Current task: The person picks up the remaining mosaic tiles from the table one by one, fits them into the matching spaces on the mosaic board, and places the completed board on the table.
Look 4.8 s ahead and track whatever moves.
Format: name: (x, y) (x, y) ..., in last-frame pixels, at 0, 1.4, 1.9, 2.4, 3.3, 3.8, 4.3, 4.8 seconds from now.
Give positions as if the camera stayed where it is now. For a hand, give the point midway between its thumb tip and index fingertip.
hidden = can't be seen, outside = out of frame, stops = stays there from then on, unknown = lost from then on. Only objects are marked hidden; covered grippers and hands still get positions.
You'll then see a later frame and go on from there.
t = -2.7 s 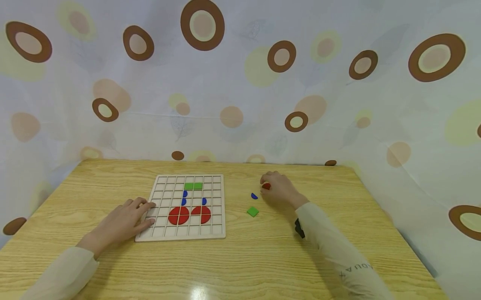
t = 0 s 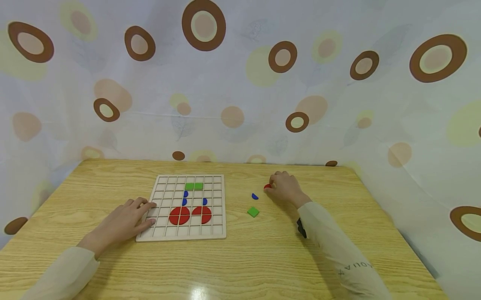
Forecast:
red quarter-circle tile: (268, 186) (267, 186) (266, 185) (258, 187) (229, 204) (212, 214) (201, 217) (197, 219)
right hand: (272, 187) (272, 187) (272, 185) (263, 188) (238, 203) (221, 212) (209, 216) (204, 218)

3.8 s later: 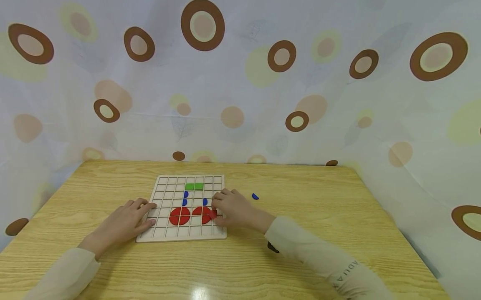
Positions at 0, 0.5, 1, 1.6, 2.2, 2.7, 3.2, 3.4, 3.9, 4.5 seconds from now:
red quarter-circle tile: (213, 214) (201, 217) (197, 219) stops
right hand: (221, 212) (209, 216) (205, 218) (205, 217) (202, 217) (201, 219) (203, 217) (205, 215) (216, 211) (218, 212)

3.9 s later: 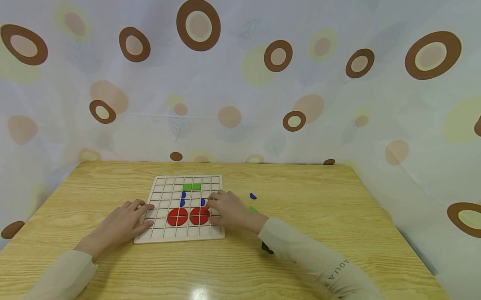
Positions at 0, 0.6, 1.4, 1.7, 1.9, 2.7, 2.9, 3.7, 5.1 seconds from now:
right hand: (214, 211) (216, 212) (231, 201) (241, 197) (248, 195) (257, 196) stops

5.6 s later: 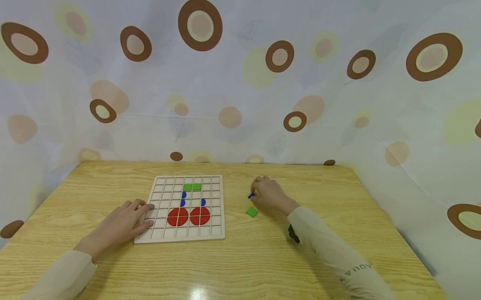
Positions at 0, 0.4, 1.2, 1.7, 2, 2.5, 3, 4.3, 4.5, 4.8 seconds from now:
blue semicircle tile: (251, 195) (252, 195) (251, 194) (248, 191) (242, 192) (227, 194) (214, 193) (205, 192) stops
right hand: (257, 195) (256, 196) (255, 194) (252, 192) (246, 192) (233, 193) (220, 192) (210, 193) stops

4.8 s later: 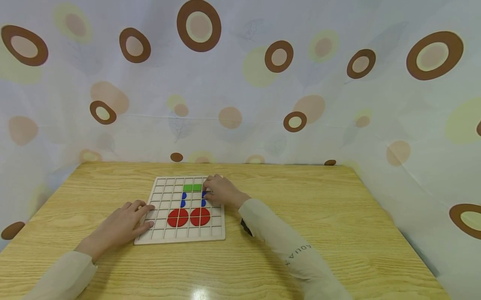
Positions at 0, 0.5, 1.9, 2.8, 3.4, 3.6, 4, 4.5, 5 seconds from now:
right hand: (211, 193) (211, 192) (227, 190) (251, 200) (257, 210) (257, 211) (258, 211) (258, 211) (256, 207)

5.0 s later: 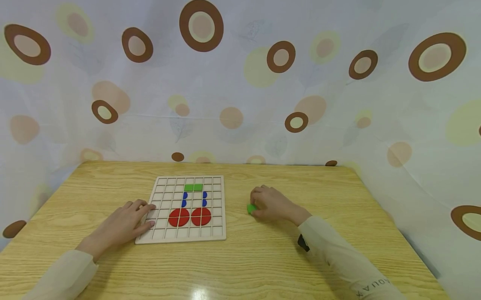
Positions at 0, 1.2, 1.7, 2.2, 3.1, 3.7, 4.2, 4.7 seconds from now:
green square tile: (252, 208) (236, 191) (225, 188) (215, 184) (208, 186) stops
right hand: (257, 208) (242, 191) (232, 189) (221, 185) (214, 186) stops

